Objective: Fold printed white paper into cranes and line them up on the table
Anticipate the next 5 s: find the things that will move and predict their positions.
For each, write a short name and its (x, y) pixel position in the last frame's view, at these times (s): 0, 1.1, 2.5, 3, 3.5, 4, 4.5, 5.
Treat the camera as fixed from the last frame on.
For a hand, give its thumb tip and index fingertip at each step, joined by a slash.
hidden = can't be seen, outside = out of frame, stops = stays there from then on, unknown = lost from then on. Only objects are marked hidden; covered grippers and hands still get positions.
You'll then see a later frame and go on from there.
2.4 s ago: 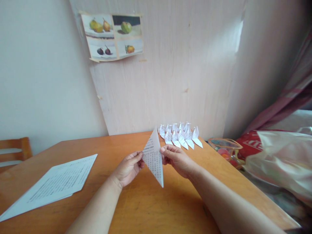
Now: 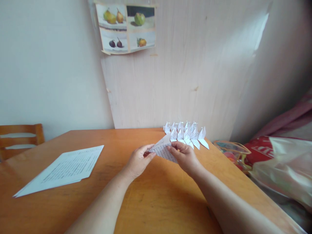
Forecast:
folded printed white paper: (164, 149) (161, 143) (164, 147) (160, 149) (164, 157) (161, 156) (157, 158) (157, 158)
left hand: (157, 154)/(157, 146) (150, 147)/(152, 152) (154, 151)/(158, 150) (150, 146)/(151, 150) (157, 151)/(157, 150) (151, 147)/(154, 145) (147, 144)/(152, 144) (148, 144)/(151, 143)
right hand: (168, 148)/(166, 149) (165, 150)/(163, 140) (171, 146)/(167, 143) (171, 144)/(172, 139) (169, 145)/(169, 149) (170, 145)/(171, 151) (169, 148)/(168, 153) (168, 148)/(168, 153)

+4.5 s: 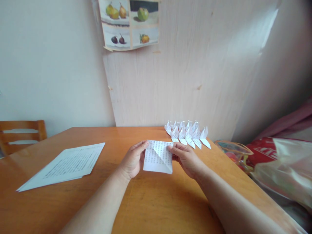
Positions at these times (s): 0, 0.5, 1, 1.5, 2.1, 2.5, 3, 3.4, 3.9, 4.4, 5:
folded printed white paper: (158, 157) (159, 156) (160, 152) (157, 148) (162, 153) (163, 155) (162, 154) (163, 153) (159, 154) (158, 162) (154, 172)
left hand: (149, 143)/(153, 143) (149, 143)/(152, 142) (148, 141)/(150, 140) (152, 143)/(156, 147) (155, 149)/(158, 146) (156, 149)/(156, 151) (156, 148)/(157, 150) (156, 148)/(157, 150) (157, 149)/(158, 149) (153, 146)/(156, 145) (154, 146)/(160, 150)
right hand: (171, 147)/(170, 152) (170, 147)/(169, 152) (171, 145)/(171, 150) (164, 158)/(159, 154) (172, 145)/(174, 138) (167, 151)/(165, 149) (168, 151)/(165, 150) (168, 150)/(166, 145) (169, 151)/(166, 144) (171, 148)/(169, 151) (166, 159)/(166, 165)

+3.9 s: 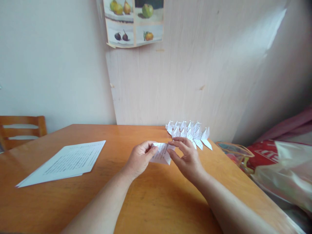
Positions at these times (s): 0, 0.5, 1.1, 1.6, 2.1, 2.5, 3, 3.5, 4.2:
folded printed white paper: (161, 153) (160, 162) (156, 172) (153, 174) (160, 181) (162, 176) (170, 158) (164, 160) (162, 161)
left hand: (159, 149)/(160, 148) (155, 145)/(158, 144) (156, 145)/(162, 150) (158, 148)/(157, 158) (162, 152)/(160, 158) (162, 152)/(163, 156) (152, 148)/(161, 141) (160, 149)/(163, 146) (158, 151)/(162, 145)
right hand: (171, 151)/(169, 143) (173, 148)/(171, 151) (168, 159)/(168, 165) (164, 165)/(164, 166) (165, 159)/(167, 160) (167, 156)/(170, 159) (177, 147)/(176, 149) (173, 147)/(176, 151) (172, 150)/(174, 152)

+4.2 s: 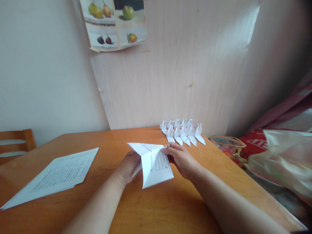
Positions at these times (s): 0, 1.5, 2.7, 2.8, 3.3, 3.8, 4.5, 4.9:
folded printed white paper: (154, 163) (154, 159) (159, 166) (159, 167) (158, 171) (156, 181) (154, 192) (154, 190)
left hand: (150, 153)/(154, 147) (143, 144)/(144, 143) (152, 152)/(159, 150) (153, 154)/(159, 150) (156, 158)/(160, 156) (154, 160)/(153, 164) (157, 169)/(157, 171) (157, 167)/(157, 169)
right hand: (163, 150)/(166, 152) (165, 147)/(166, 150) (163, 146)/(165, 151) (163, 146)/(165, 151) (161, 150)/(163, 153) (159, 155)/(161, 158) (162, 163)/(163, 166) (161, 160)/(162, 164)

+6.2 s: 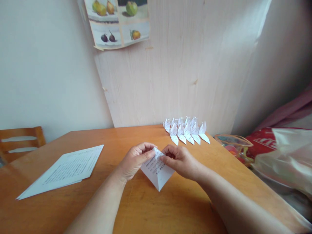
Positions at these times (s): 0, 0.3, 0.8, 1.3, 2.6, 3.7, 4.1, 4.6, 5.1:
folded printed white paper: (157, 169) (157, 168) (153, 160) (154, 164) (156, 174) (159, 174) (160, 174) (158, 175) (157, 176)
left hand: (155, 151)/(156, 149) (153, 149)/(153, 150) (148, 144)/(146, 145) (148, 145)/(148, 149) (153, 158)/(151, 160) (154, 162)/(158, 164) (155, 163)/(159, 165) (156, 165)/(160, 165) (156, 166)/(160, 166)
right hand: (161, 159)/(162, 160) (160, 161)/(161, 161) (162, 153)/(167, 159) (163, 151)/(167, 158) (168, 163)/(170, 166) (170, 163)/(170, 165) (170, 163)/(171, 164) (165, 170)/(163, 171) (166, 177)/(164, 178)

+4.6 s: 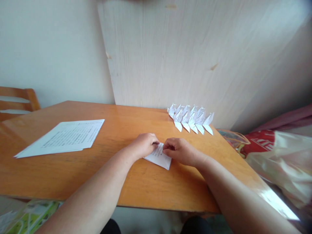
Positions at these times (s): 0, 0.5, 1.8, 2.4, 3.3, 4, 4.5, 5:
left hand: (158, 146)/(161, 147) (158, 147)/(161, 148) (154, 146)/(160, 144) (153, 141)/(156, 141) (157, 146)/(157, 144) stops
right hand: (167, 152)/(165, 153) (167, 158)/(166, 159) (162, 159)/(156, 154) (163, 160)/(156, 154) (169, 145)/(162, 143) (174, 151)/(167, 148) (166, 148)/(160, 147) (161, 149)/(156, 146)

